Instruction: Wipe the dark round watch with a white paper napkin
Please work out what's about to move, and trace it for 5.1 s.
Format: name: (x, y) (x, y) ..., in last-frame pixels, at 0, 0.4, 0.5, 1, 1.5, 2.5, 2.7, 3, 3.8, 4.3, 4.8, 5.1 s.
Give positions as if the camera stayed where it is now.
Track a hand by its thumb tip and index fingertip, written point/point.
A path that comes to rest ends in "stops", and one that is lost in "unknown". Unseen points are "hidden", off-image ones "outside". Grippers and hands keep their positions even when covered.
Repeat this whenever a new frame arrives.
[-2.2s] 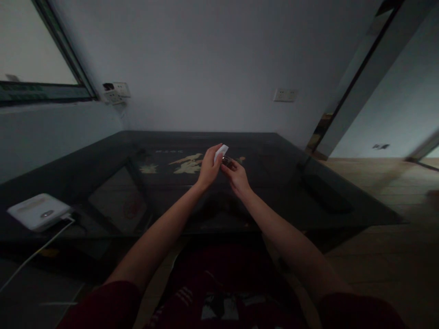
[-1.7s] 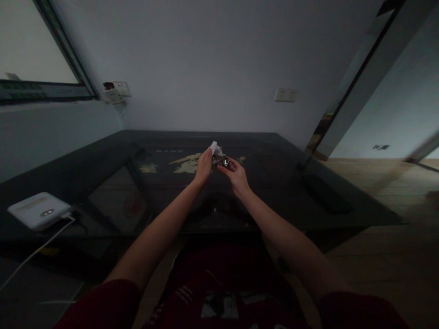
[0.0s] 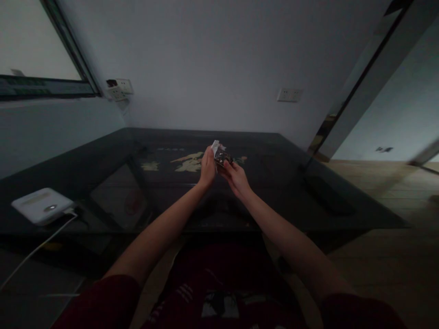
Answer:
white paper napkin: (217, 149) (220, 150) (222, 152) (214, 149) (215, 149) (218, 149) (217, 148) (225, 152) (221, 150) (216, 149) (210, 153) (209, 154)
left hand: (210, 148)/(218, 146) (218, 153)/(220, 145) (222, 156)/(223, 145) (208, 148)/(219, 146) (207, 148)/(219, 146) (210, 146)/(220, 149) (211, 148)/(220, 148) (222, 154)/(227, 148) (218, 151)/(222, 148) (209, 149)/(218, 148) (205, 152)/(211, 145) (204, 153)/(209, 150)

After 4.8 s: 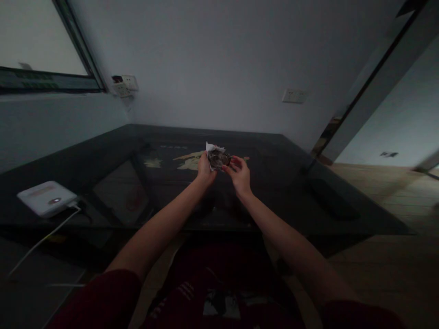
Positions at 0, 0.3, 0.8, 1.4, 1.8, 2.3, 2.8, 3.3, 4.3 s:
dark round watch: (219, 160) (219, 159) (226, 160) (220, 161) (228, 160) (222, 159) (230, 161) (219, 159) (221, 158)
white paper napkin: (213, 152) (212, 153) (218, 150) (217, 151) (222, 151) (219, 149) (226, 150) (219, 148) (219, 147)
left hand: (209, 151)/(215, 144) (207, 151)/(212, 149) (217, 150)/(220, 147) (214, 149)/(222, 150) (220, 151)/(222, 150) (213, 148)/(221, 149) (225, 151)/(228, 146) (214, 145)/(223, 148) (213, 143)/(223, 147)
right hand: (222, 165)/(231, 156) (223, 164)/(225, 157) (224, 164)/(225, 158) (218, 169)/(222, 159) (224, 165)/(228, 158) (220, 167)/(223, 158) stops

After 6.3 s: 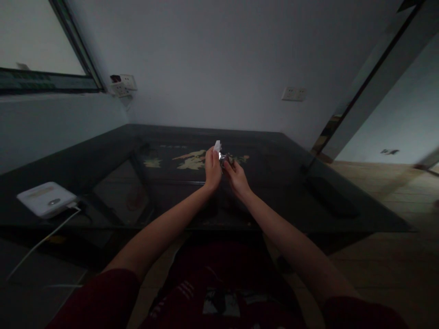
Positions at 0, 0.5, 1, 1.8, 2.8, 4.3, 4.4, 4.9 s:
left hand: (214, 150)/(219, 148) (221, 152)/(226, 142) (227, 155)/(233, 145) (212, 141)/(223, 144) (213, 144)/(220, 148) (214, 142)/(222, 145) (214, 142)/(223, 145) (217, 144)/(223, 146)

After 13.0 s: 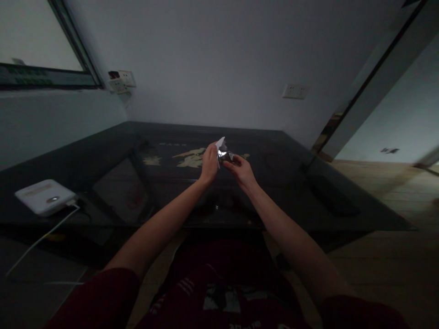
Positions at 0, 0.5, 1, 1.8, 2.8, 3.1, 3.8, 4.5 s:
dark round watch: (224, 156) (218, 156) (224, 159) (234, 160) (241, 160) (243, 160) (246, 157) (248, 154)
white paper napkin: (220, 146) (218, 148) (218, 161) (232, 148) (241, 152) (240, 150) (241, 151) (243, 157)
left hand: (216, 144)/(223, 144) (212, 143)/(226, 145) (217, 152)/(223, 152) (230, 152)/(233, 146) (244, 161)/(246, 146) (240, 158)/(243, 145) (242, 164)/(250, 150) (242, 166)/(249, 154)
right hand: (223, 163)/(227, 156) (225, 159)/(226, 154) (222, 165)/(232, 153) (233, 154)/(232, 152) (244, 148)/(231, 149) (249, 146)/(233, 147) (245, 149)/(234, 150) (256, 146)/(239, 148)

